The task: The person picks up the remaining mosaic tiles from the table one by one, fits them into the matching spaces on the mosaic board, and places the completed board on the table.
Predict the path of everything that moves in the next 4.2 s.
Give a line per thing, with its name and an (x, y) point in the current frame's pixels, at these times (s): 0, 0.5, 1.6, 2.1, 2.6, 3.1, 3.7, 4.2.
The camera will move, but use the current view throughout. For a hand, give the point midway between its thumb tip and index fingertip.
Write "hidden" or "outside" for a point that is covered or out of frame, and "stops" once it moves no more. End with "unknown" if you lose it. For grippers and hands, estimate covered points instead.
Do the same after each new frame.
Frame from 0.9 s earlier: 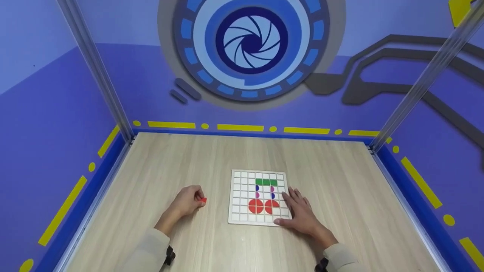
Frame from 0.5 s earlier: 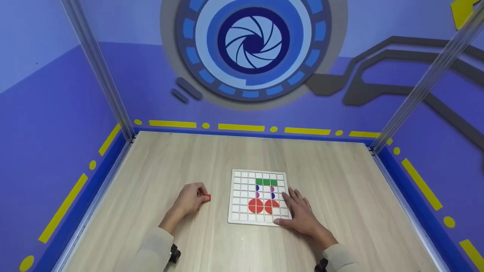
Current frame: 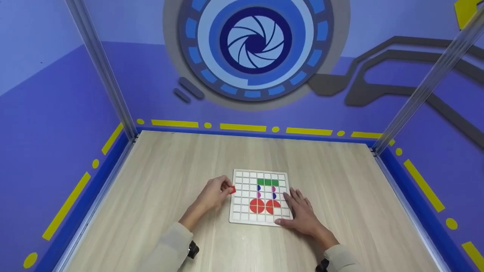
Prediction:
red quarter-circle mosaic tile: (232, 190) (257, 196) (276, 205) stops
left hand: (235, 190) (259, 198) (278, 207) (279, 210) (281, 209) (279, 206) (278, 207) (280, 211)

